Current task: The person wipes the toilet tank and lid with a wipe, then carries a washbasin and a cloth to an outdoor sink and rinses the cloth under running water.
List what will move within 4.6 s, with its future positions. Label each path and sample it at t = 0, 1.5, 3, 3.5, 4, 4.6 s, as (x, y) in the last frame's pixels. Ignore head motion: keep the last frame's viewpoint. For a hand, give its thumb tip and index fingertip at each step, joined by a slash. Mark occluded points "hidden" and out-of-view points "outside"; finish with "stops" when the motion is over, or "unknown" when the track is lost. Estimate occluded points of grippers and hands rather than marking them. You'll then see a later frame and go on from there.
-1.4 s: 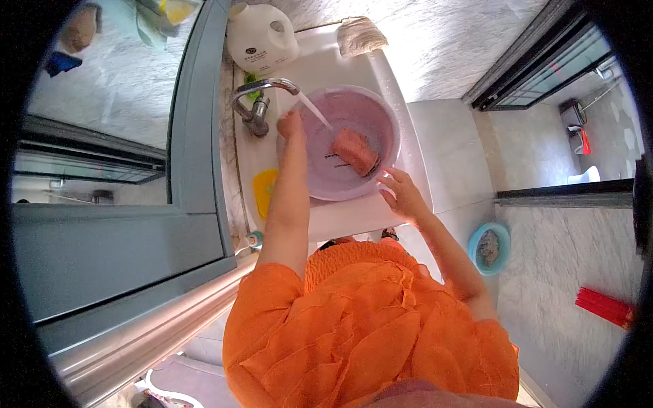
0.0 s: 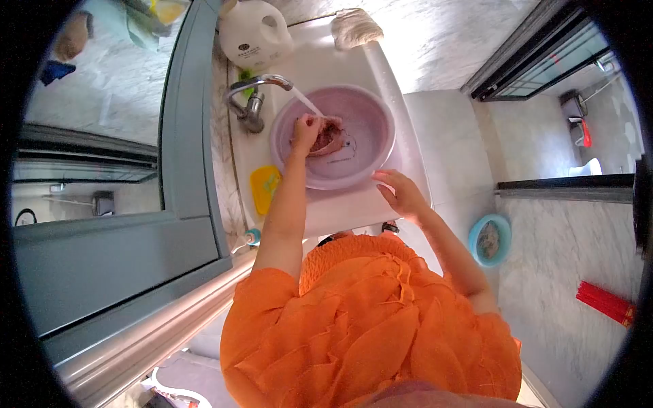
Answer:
left hand: (321, 120)/(316, 120) (353, 177)/(345, 162) (312, 111)/(318, 114) (307, 138)/(304, 136) (310, 140)/(305, 144) (272, 92)/(269, 84)
right hand: (381, 186)/(376, 177) (435, 256)/(439, 248) (433, 258)/(434, 250) (430, 247)/(434, 241) (428, 262)/(431, 258) (432, 276)/(435, 272)

